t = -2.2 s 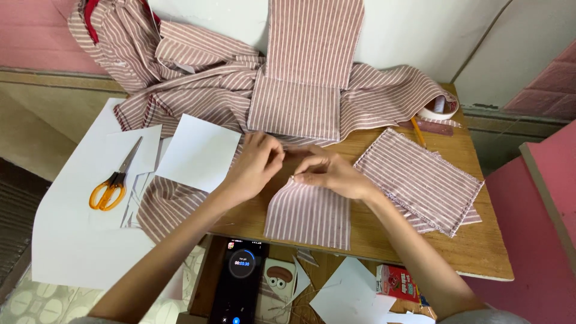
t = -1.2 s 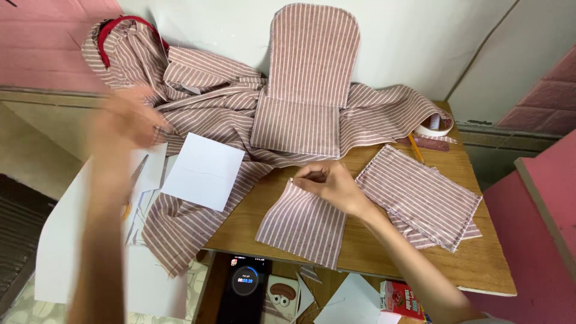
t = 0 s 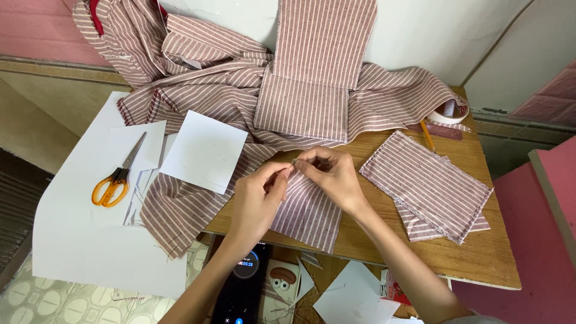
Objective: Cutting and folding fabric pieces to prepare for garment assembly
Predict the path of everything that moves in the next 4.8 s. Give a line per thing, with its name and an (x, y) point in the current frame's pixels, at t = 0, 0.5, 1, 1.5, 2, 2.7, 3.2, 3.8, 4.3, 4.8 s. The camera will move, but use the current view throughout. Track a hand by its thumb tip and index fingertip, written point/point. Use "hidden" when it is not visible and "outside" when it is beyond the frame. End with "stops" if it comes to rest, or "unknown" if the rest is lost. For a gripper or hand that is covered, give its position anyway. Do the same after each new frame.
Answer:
sewing needle with white thread: (292, 166) (291, 161) (293, 162) (297, 168) (297, 164) (292, 161) (155, 115) (188, 134) (287, 168) (288, 166)
left hand: (285, 177)/(294, 170) (285, 168)/(288, 162) (286, 168)/(289, 167) (293, 176)/(297, 174) (291, 172)/(300, 169) (286, 155)/(290, 159) (134, 66)/(138, 73) (158, 107)/(175, 92) (282, 180)/(289, 172) (280, 177)/(289, 171)
right hand: (294, 164)/(292, 161) (293, 163)/(290, 163) (292, 165)/(291, 162) (297, 162)/(297, 161) (299, 162)/(298, 162) (302, 174)/(298, 171) (300, 174)/(298, 169) (294, 166)/(292, 164) stops

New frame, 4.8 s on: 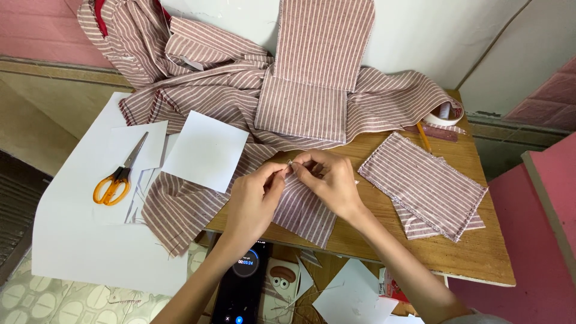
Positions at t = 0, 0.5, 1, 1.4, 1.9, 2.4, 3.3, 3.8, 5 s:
small striped fabric square: (304, 207) (299, 207) (311, 217) (296, 196) (304, 204) (309, 210) (296, 203) (301, 209) (311, 216)
sewing needle with white thread: (289, 166) (282, 164) (291, 168) (302, 205) (298, 170) (302, 172) (298, 164) (267, 130) (182, 105)
left hand: (281, 177)/(290, 171) (276, 158)/(279, 154) (308, 187)/(298, 189) (304, 257)/(298, 227) (296, 175)/(292, 174) (296, 180)/(297, 179) (301, 162)/(297, 167) (266, 108)/(263, 126) (178, 89)/(182, 91)
right hand: (293, 167)/(293, 165) (294, 176)/(292, 173) (301, 177)/(300, 171) (301, 165)/(298, 157) (300, 171)/(300, 167) (301, 173)/(303, 171) (301, 172)/(300, 170) (306, 177)/(302, 174) (327, 173)/(322, 173)

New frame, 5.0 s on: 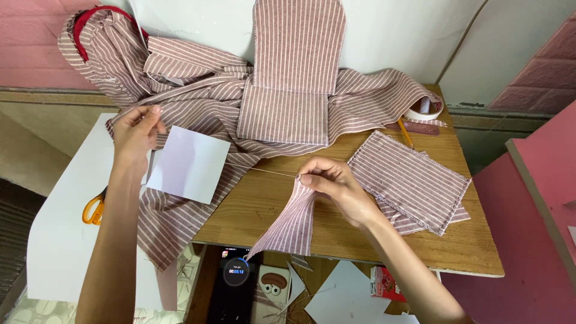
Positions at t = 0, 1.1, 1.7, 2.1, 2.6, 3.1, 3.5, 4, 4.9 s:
small striped fabric square: (290, 221) (277, 216) (277, 215) (277, 217) (287, 216) (287, 215) (286, 215) (287, 214) (277, 216)
sewing needle with white thread: (162, 121) (264, 173) (267, 176) (254, 167) (270, 179) (273, 176) (274, 172) stops
left hand: (157, 107)/(161, 108) (261, 174)/(266, 176) (267, 178)/(269, 178) (252, 172)/(265, 170) (263, 189)/(268, 188) (265, 187)/(274, 180) (264, 184)/(275, 178) (265, 182)/(273, 175) (263, 162)/(266, 169)
right hand: (302, 177)/(298, 178) (267, 179)/(264, 177) (269, 179)/(267, 176) (269, 178)/(267, 175) (273, 177)/(272, 172) (275, 176)/(275, 172) (273, 171)/(271, 170) (273, 173)/(272, 169) (279, 184)/(271, 181)

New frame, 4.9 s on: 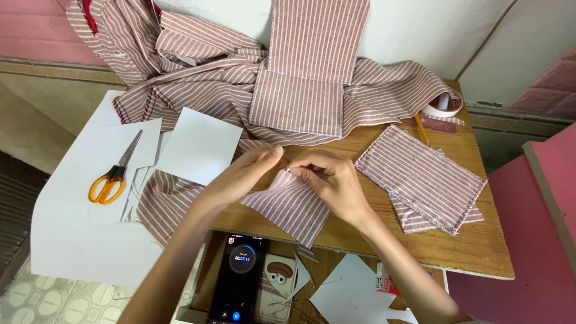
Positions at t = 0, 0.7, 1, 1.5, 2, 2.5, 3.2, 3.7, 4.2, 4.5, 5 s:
small striped fabric square: (291, 206) (291, 186) (297, 197) (293, 198) (293, 198) (293, 199) (294, 199) (294, 200) (293, 194) (294, 195) (320, 168)
sewing needle with white thread: (284, 158) (313, 192) (285, 145) (269, 133) (170, 71) (127, 23) (77, 31) (70, 31) (289, 152) (293, 149) (316, 122)
left hand: (279, 150)/(279, 157) (329, 278)/(310, 229) (283, 151)/(284, 164) (258, 116)/(266, 127) (166, 55)/(176, 64) outside/(129, 21) outside/(56, 0) outside (288, 147)/(288, 145) (292, 152)/(295, 153) (313, 122)/(314, 128)
right hand: (294, 173)/(286, 170) (305, 155)/(302, 152) (300, 162)/(297, 157) (304, 171)/(300, 166) (305, 167)/(300, 160) (298, 168)/(293, 164) (299, 166)/(297, 161) (298, 167)/(296, 164) (290, 159)/(287, 151) (291, 158)/(289, 146) (317, 134)/(320, 123)

